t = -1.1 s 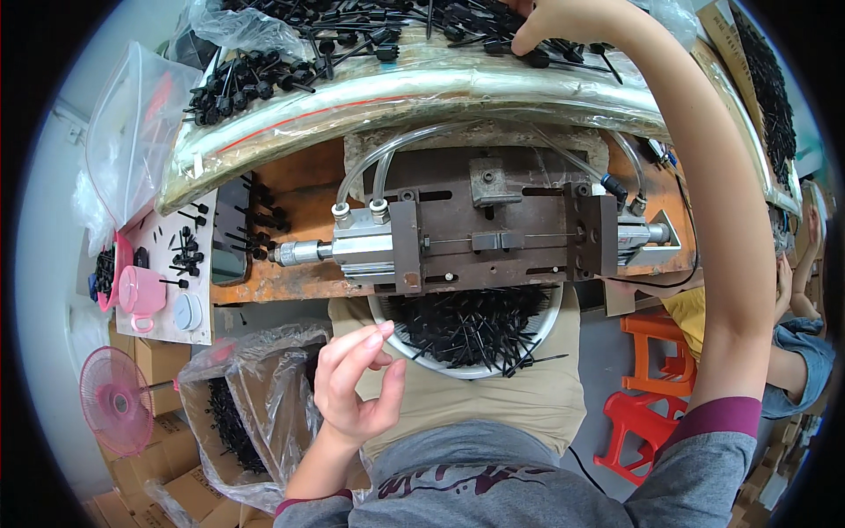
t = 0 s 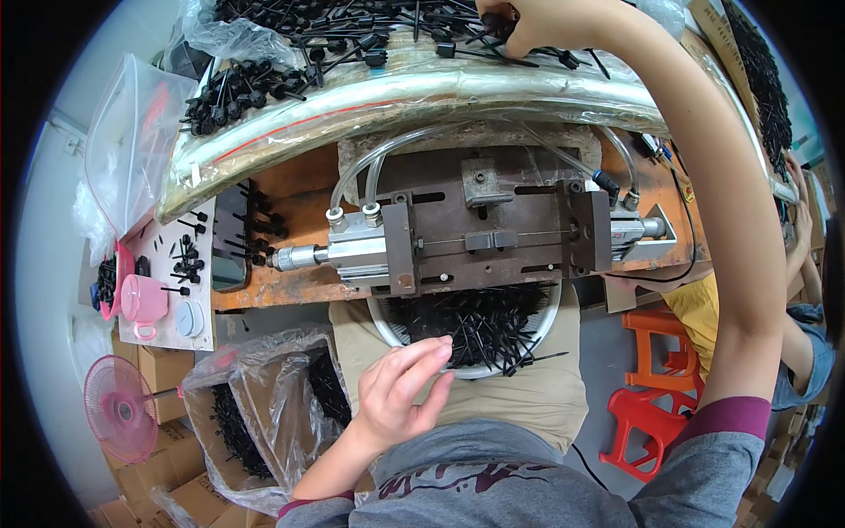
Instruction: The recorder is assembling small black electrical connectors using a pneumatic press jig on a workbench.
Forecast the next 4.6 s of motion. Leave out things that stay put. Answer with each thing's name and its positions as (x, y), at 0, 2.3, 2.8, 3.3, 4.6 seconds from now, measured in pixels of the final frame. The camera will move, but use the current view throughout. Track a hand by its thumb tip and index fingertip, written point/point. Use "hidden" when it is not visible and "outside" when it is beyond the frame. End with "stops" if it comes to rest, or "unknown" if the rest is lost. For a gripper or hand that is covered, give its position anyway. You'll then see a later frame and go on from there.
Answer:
first bunch of black plastic wands: (498, 22) (651, 204) (601, 255) (500, 307) (648, 231)
left hand: (441, 370)/(442, 347) (213, 247)/(209, 208) (253, 285)/(252, 266) (491, 376)/(436, 280) (484, 316)/(488, 291)
right hand: (523, 49)/(514, 31) (675, 225)/(686, 203) (619, 263)/(629, 234) (533, 305)/(538, 274) (663, 241)/(673, 214)

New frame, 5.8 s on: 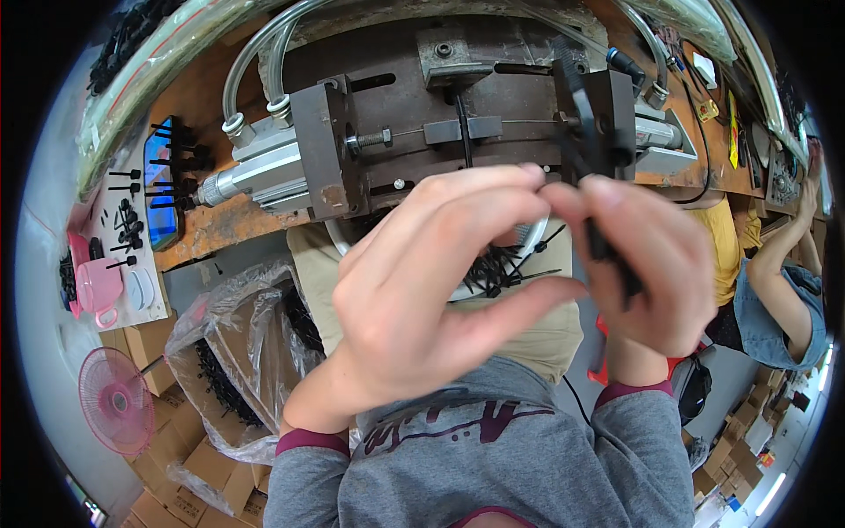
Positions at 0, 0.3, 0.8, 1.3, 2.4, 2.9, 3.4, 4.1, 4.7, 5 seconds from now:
first bunch of black plastic wands: (590, 165) (599, 192) (649, 203) (583, 249) (551, 249) (569, 254) (567, 228) hidden hidden hidden
black plastic wand with cap: hidden (526, 172) (464, 118) (467, 145) hidden hidden hidden hidden hidden hidden
black plastic wand with cap: hidden hidden hidden hidden hidden hidden (544, 218) (466, 113) (469, 145) hidden
black plastic wand with cap: hidden hidden hidden hidden hidden hidden hidden (627, 217) (524, 180) (466, 128)
left hand: (527, 255)/(524, 198) (491, 269)/(504, 220) (467, 215)/(472, 189) (512, 257)/(527, 211) (474, 221)/(474, 193) (473, 223)/(476, 191) (505, 309)/(524, 274) (474, 219)/(474, 187) (466, 256)/(470, 226) (464, 327)/(455, 289)
right hand: (570, 219)/(594, 183) (570, 232)/(578, 193) (667, 222)/(690, 178) (651, 215)/(634, 175) (562, 251)/(562, 245) (554, 252)/(562, 278) (531, 256)/(535, 265) (569, 296)/(609, 217) (531, 262)/(530, 231) (497, 234)/(489, 200)

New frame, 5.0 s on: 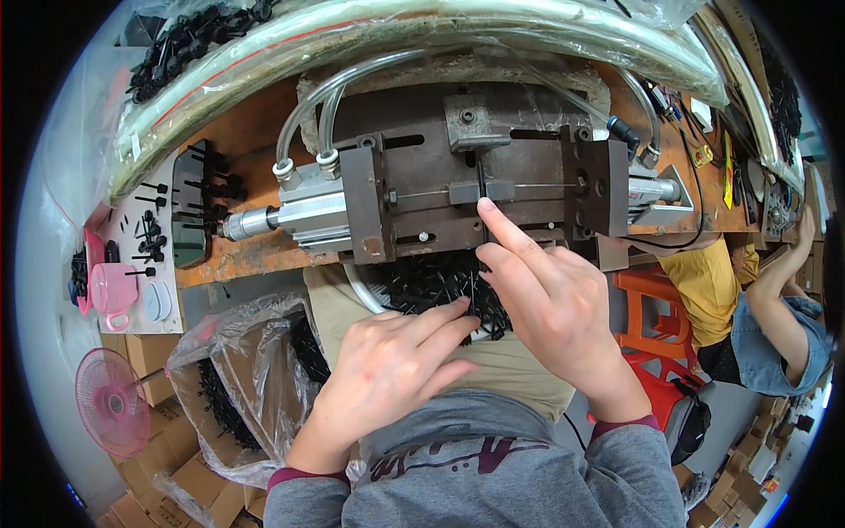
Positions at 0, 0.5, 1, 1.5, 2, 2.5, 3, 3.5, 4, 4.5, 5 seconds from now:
black plastic wand with cap: hidden hidden hidden outside (473, 280) (405, 286) (174, 302) hidden hidden hidden hidden
left hand: (472, 365)/(466, 331) (485, 367)/(482, 337) (479, 375)/(473, 354) (460, 317)/(439, 266) (457, 317)/(467, 286) (415, 311)/(416, 283) (216, 235)/(210, 218) unknown
right hand: (505, 283)/(498, 254) (508, 267)/(505, 234) outside (544, 4)/(536, 10) (504, 223)/(486, 218) (561, 200)/(540, 188) (471, 293)/(452, 230) (545, 279)/(526, 248) (507, 301)/(491, 268) (513, 335)/(501, 299) (684, 75)/(679, 40)

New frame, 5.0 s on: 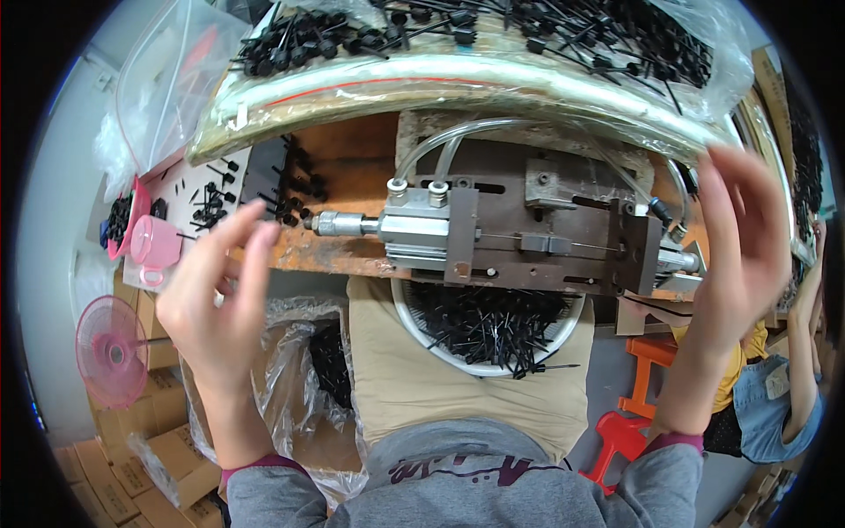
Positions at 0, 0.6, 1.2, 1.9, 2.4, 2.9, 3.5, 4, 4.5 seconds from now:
second bunch of black plastic wands: hidden hidden hidden (633, 57) (593, 284) (583, 311) (620, 298) (644, 305) (637, 306)
black plastic wand with cap: hidden hidden hidden hidden hidden hidden (547, 277) (541, 234) (540, 233)
left hand: (266, 232)/(254, 208) (440, 347)/(447, 318) (448, 359)/(460, 334) (471, 335)/(478, 288) (533, 376)/(551, 306) (554, 390)/(549, 320) (527, 342)/(552, 312) (526, 308)/(539, 286) (522, 308)/(533, 286)
right hand: (710, 178)/(712, 148) (562, 51)/(559, 14) outside (664, 36)/(639, 30) (607, 249)/(583, 238) (572, 349)/(580, 320) (595, 309)/(618, 295) (617, 313)/(650, 315) (651, 312)/(661, 299)

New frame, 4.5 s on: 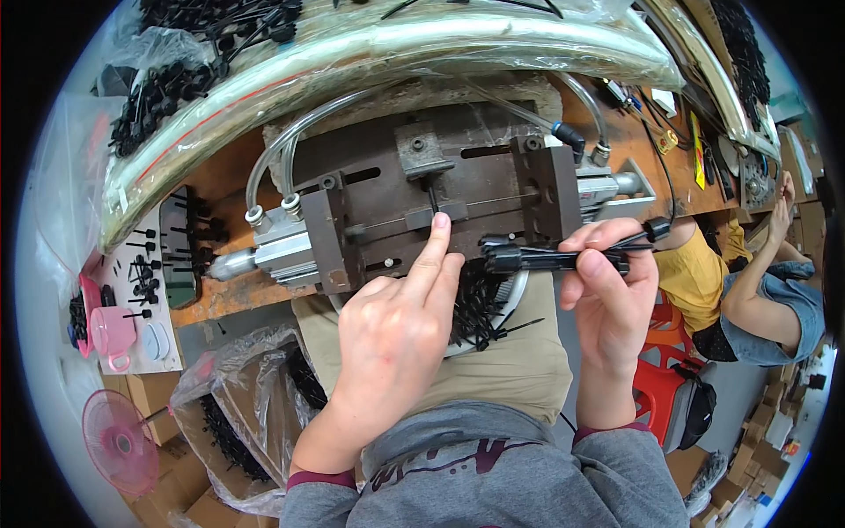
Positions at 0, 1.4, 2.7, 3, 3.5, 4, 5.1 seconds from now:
second bunch of black plastic wands: (565, 255) (559, 268) (558, 277) (558, 276) (581, 259) (582, 251) (541, 294)
black plastic wand with cap: hidden hidden (508, 344) (507, 346) (497, 344) (435, 208) (444, 249)
left hand: (439, 289)/(443, 262) (445, 283)/(447, 261) (486, 402)/(493, 364) (485, 410)/(490, 375) (482, 419)/(483, 379) (448, 291)/(447, 267) (487, 367)/(488, 314)
right hand: (584, 258)/(595, 239) (586, 256)/(580, 242) (575, 263)/(557, 256) (573, 262)/(555, 257) (618, 235)/(593, 224) (626, 231)/(599, 226) (564, 267)/(528, 276)

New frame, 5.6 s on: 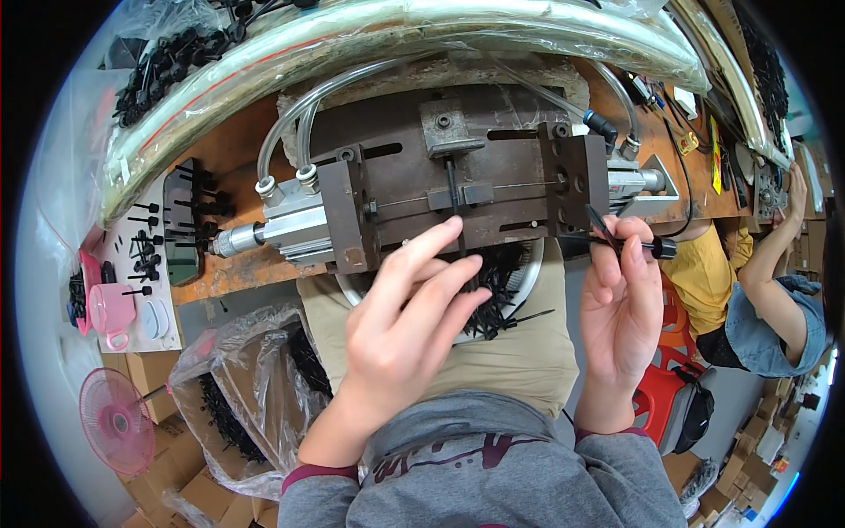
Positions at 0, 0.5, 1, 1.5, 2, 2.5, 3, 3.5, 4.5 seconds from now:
second bunch of black plastic wands: (627, 242) (614, 248) (588, 258) (528, 287) hidden hidden hidden hidden hidden
black plastic wand with cap: (457, 214) (459, 183) (460, 182) hidden hidden hidden hidden hidden hidden
black plastic wand with cap: hidden hidden hidden hidden (444, 254) (427, 246) (432, 248) (424, 257) (421, 281)
black plastic wand with cap: hidden hidden hidden hidden (582, 293) (482, 231) (461, 183) stops
left hand: (481, 298)/(470, 264) (471, 273)/(471, 246) (469, 270)/(466, 247) (523, 325)/(516, 299) (476, 325)/(483, 296) (442, 328)/(443, 298) (442, 331)/(443, 303) (440, 330)/(443, 303) (443, 351)/(436, 332)
right hand: (641, 244)/(622, 215) (635, 254)/(605, 206) (605, 271)/(571, 214) (544, 303)/(507, 244) (543, 330)/(552, 231) (486, 293)/(488, 271) (482, 271)/(477, 247) (485, 269)/(479, 249) (479, 277)/(481, 264)

